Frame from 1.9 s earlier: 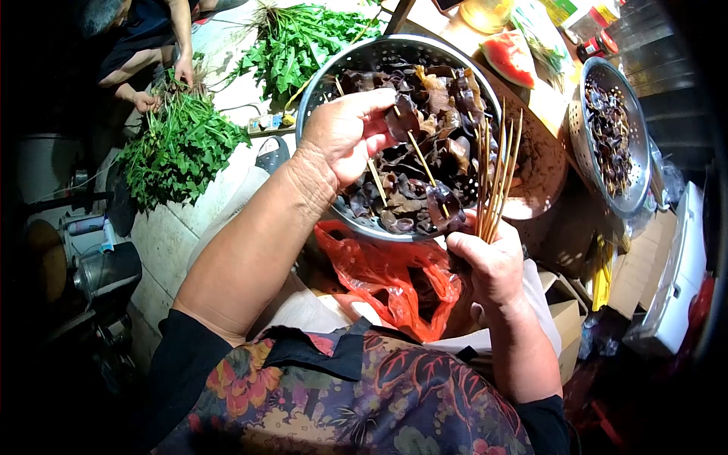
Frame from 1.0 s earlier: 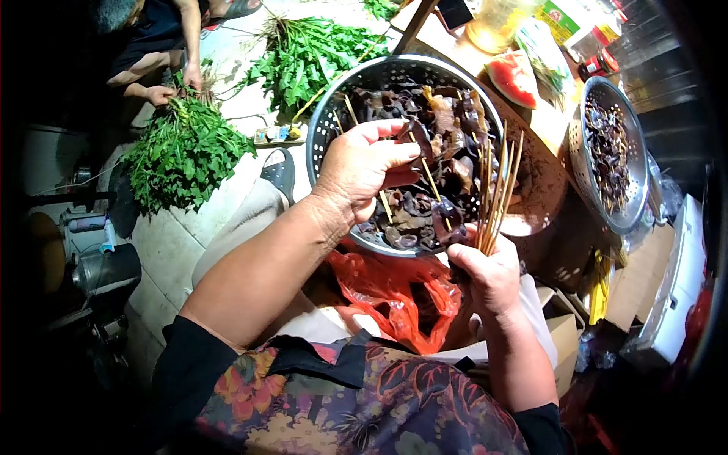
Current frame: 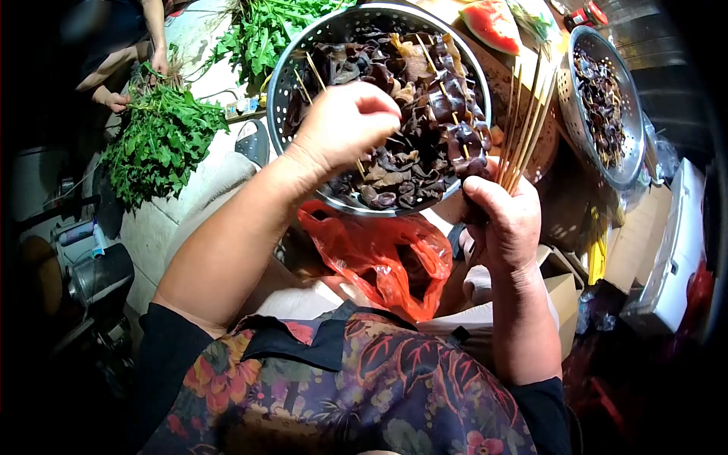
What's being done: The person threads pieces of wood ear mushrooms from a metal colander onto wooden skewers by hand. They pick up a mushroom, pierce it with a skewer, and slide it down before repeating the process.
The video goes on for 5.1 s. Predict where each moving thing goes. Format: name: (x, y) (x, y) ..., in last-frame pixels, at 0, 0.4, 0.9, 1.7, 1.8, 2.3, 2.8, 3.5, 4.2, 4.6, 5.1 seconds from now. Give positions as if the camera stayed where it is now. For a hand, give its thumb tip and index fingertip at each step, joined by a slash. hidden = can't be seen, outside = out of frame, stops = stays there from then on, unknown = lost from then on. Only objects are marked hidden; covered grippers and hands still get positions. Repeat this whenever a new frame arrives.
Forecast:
bundle of wooden skewers: (519, 146) (508, 155) (483, 160) (493, 164) (488, 166) (477, 163) (481, 163) (474, 166) (477, 165) (473, 169) (481, 164)
wooden skewer for mushrooms: (453, 114) (441, 119) (410, 139) (418, 137) (412, 139) (406, 140) (410, 139) (403, 142) (407, 144) (403, 146) (417, 143)
dark wood ear mushroom piece: (448, 102) (436, 107) (402, 125) (411, 120) (403, 125) (399, 126) (402, 124) (395, 129) (398, 128) (394, 133) (409, 126)
amber-brown wood ear mushroom piece: hidden hidden (355, 62) (355, 52) (352, 49) (348, 47) (362, 64) (368, 85) (372, 85) (368, 89) (389, 82)
left hand: (395, 125)/(394, 121) (382, 163)/(381, 158) (347, 63)/(352, 68) (348, 53)/(354, 53) (343, 54)/(347, 55) (338, 51)/(347, 45) (346, 54)/(359, 50) (357, 74)/(370, 69) (356, 64)/(354, 60) (349, 66)/(357, 62) (390, 93)/(376, 62)
right hand: (470, 187)/(466, 172) (465, 193)/(460, 177) (444, 204)/(441, 192) (450, 210)/(444, 190) (447, 208)/(441, 194) (439, 208)/(436, 195) (443, 205)/(437, 191) (436, 212)/(430, 195) (437, 209)/(436, 192) (433, 212)/(430, 194) (441, 208)/(437, 191)

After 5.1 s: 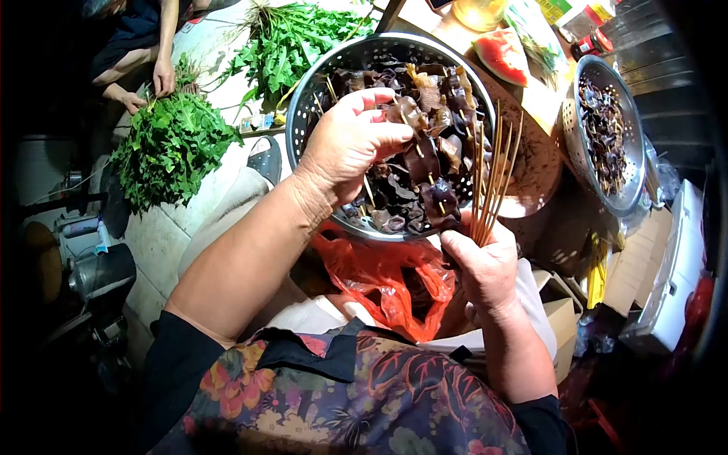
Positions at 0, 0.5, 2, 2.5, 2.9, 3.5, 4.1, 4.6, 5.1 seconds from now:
bundle of wooden skewers: (488, 197) (490, 197) (505, 146) (471, 174) (455, 172) (433, 185) stops
wooden skewer for mushrooms: (430, 175) (430, 173) (465, 124) hidden hidden hidden hidden hidden hidden
wooden skewer for mushrooms: hidden hidden hidden (445, 165) (442, 154) (410, 174) (408, 176) (409, 189) (408, 187)
purple-brown wood ear mushroom piece: hidden hidden hidden (401, 107) (388, 109) (374, 125) (364, 110) (382, 122) (381, 125)
left hand: (409, 128)/(396, 96) (412, 131)/(406, 113) (407, 156)/(404, 141) (394, 116)/(393, 116) (370, 122)/(380, 113) (376, 117)/(384, 104) (380, 120)/(371, 88) (387, 139)/(400, 104) (380, 114)/(386, 100)
right hand: (449, 237)/(446, 220) (450, 234)/(446, 215) (482, 161)/(488, 164) (464, 202)/(448, 201) (444, 192)/(431, 182) (425, 214)/(415, 202) stops

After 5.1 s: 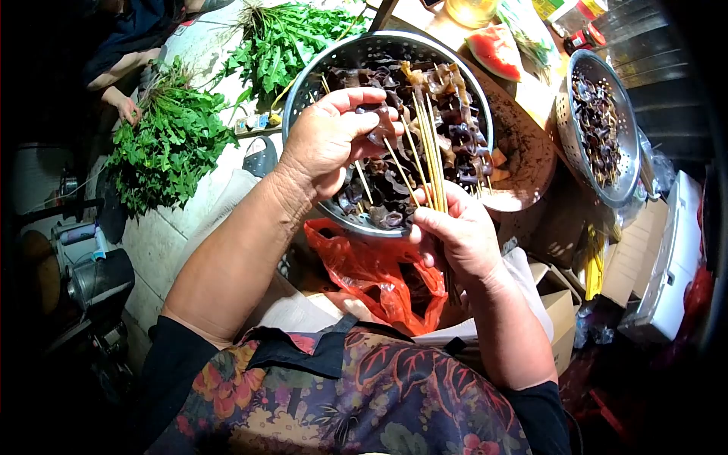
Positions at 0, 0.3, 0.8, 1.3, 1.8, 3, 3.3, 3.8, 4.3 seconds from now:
bundle of wooden skewers: (436, 180) (438, 182) (442, 180) hidden hidden (449, 182) (447, 182) (447, 185) (456, 178)
wooden skewer for mushrooms: (406, 182) (411, 182) (413, 182) hidden hidden (422, 187) (423, 185) (396, 158) (408, 149)
purple-brown wood ear mushroom piece: (378, 122) (388, 129) (394, 129) (397, 130) (405, 142) (408, 149) (408, 145) (361, 94) (421, 178)
left hand: (377, 110)/(382, 97) (382, 114)/(393, 113) (384, 125)/(387, 109) (397, 135)/(400, 112) (398, 139)/(402, 127) (399, 138)/(393, 104) (400, 133)/(408, 133) (350, 86)/(359, 88) (423, 172)/(427, 170)

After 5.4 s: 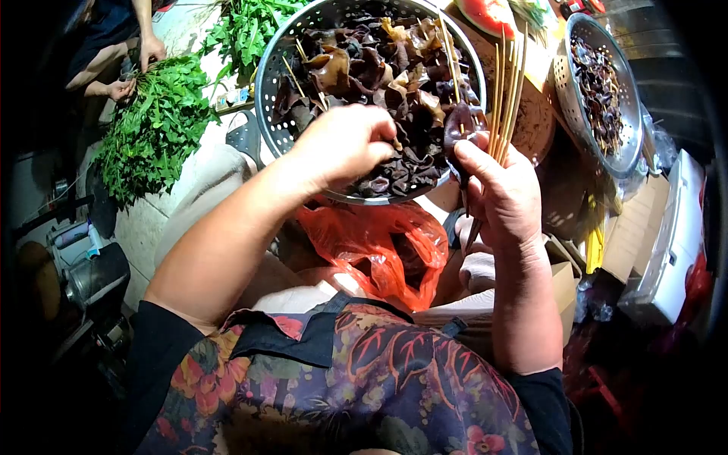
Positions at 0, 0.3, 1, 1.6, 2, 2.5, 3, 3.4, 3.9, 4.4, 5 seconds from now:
bundle of wooden skewers: (500, 127) (495, 136) (459, 147) (462, 143) (471, 139) (464, 145) (465, 144) (462, 146) (472, 138) (473, 135) (486, 139)
wooden skewer for mushrooms: (461, 111) (452, 113) (388, 129) (388, 135) (396, 134) (389, 142) (389, 134) (389, 134) (403, 123) (406, 117) (415, 115)
purple-brown wood ear mushroom piece: (461, 131) (454, 141) (409, 173) (413, 175) (420, 173) (414, 180) (412, 175) (410, 176) (416, 162) (416, 160) (430, 161)
dark brown wood ear mushroom piece: hidden hidden (322, 43) (320, 30) (342, 60) (326, 45) (339, 47) (356, 59) (394, 98) (403, 109) (412, 107)
left hand: (386, 151)/(389, 131) (360, 137)/(355, 131) (315, 36)/(321, 41) (323, 44)/(316, 26) (344, 60)/(353, 46) (316, 42)/(322, 44) (331, 48)/(340, 44) (342, 57)/(341, 49) (388, 99)/(383, 83) (393, 110)/(391, 88) (354, 147)/(363, 143)
right hand: (463, 149)/(462, 145) (457, 153)/(456, 146) (417, 189)/(419, 182) (421, 190)/(421, 179) (428, 188)/(429, 184) (417, 197)/(422, 189) (417, 190)/(423, 186) (414, 194)/(418, 190) (421, 176)/(424, 172) (425, 171)/(426, 168) (435, 172)/(435, 170)

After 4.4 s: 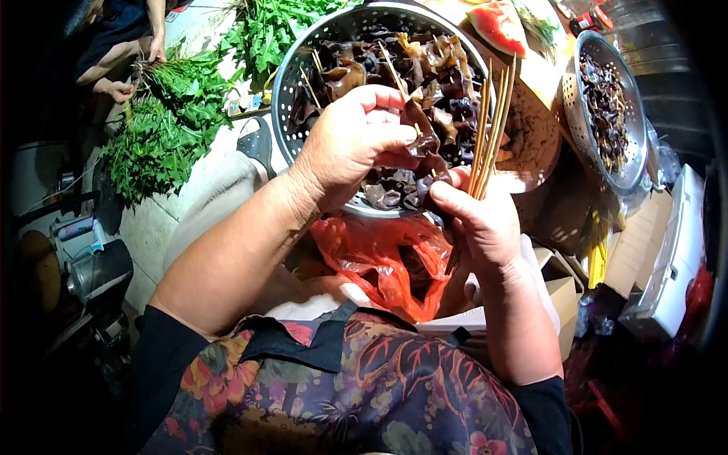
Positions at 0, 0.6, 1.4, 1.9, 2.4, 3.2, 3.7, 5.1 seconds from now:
bundle of wooden skewers: (486, 156) (498, 160) (498, 159) (499, 155) (509, 156) (540, 158) (539, 160) (490, 169)
wooden skewer for mushrooms: (423, 136) (432, 135) (435, 135) (433, 132) (446, 129) (479, 127) (475, 127) (414, 151)
purple-brown wood ear mushroom piece: (431, 179) (445, 180) (446, 178) (447, 178) (456, 178) (487, 181) (484, 183) (437, 197)
dark brown wood ear mushroom piece: (420, 127) (429, 127) (431, 127) (431, 125) (442, 122) (478, 120) (472, 119) (414, 152)
light amber wood ear mushroom piece: hidden hidden hidden hidden hidden hidden (400, 82) (358, 60)
left hand: (411, 129)/(408, 106) (369, 161)/(377, 157) (383, 146)/(381, 147) (360, 95)/(366, 92) (384, 121)/(381, 104) (395, 116)/(404, 99) (397, 64)/(398, 67) (350, 39)/(357, 40)
right hand: (439, 189)/(440, 186) (449, 191)/(448, 188) (454, 195)/(454, 188) (455, 191)/(456, 186) (464, 188)/(465, 183) (495, 180)/(493, 185) (494, 194)/(486, 184) (447, 209)/(445, 206)

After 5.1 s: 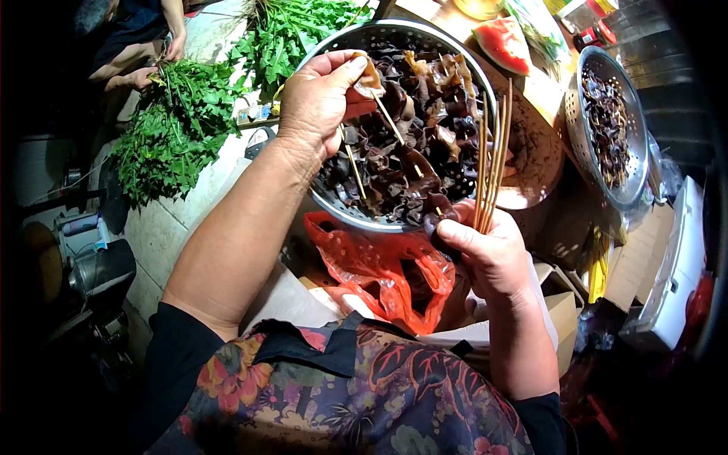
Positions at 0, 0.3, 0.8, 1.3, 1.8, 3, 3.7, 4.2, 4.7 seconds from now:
bundle of wooden skewers: (489, 188) (485, 186) (484, 185) (482, 190) (486, 187) (530, 173) (516, 178) (492, 182) (488, 187)
wooden skewer for mushrooms: (417, 169) (418, 170) (418, 169) (416, 174) (421, 171) (476, 151) (457, 154) (429, 164) (423, 169)
purple-brown wood ear mushroom piece: (438, 214) (436, 212) (434, 212) (433, 218) (436, 213) (479, 193) (465, 203) (445, 209) (441, 212)
dark brown wood ear mushroom piece: (417, 171) (418, 170) (418, 168) (416, 175) (421, 171) (475, 145) (455, 148) (428, 164) (422, 169)
light amber wood ear mushroom piece: (366, 78) (373, 79) (378, 86) (381, 92) (389, 96) (466, 106) (443, 109) (411, 127) (403, 131)
gray-brown wood ear mushroom piece: hidden hidden hidden hidden hidden (396, 102) (396, 107) (377, 77) (376, 82)
left hand: (358, 58)/(366, 59) (364, 62)/(371, 62) (368, 64)/(374, 64) (379, 74)/(384, 82) (379, 79)/(387, 77) (395, 101)/(395, 97) (389, 99)/(386, 101) (371, 76)/(378, 75) (377, 91)/(388, 72)
right hand: (447, 226)/(445, 223) (443, 225)/(446, 220) (440, 223)/(444, 220) (435, 232)/(440, 227) (441, 229)/(445, 222) (484, 200)/(486, 201) (472, 209)/(471, 206) (452, 221)/(447, 214) (448, 226)/(445, 222)

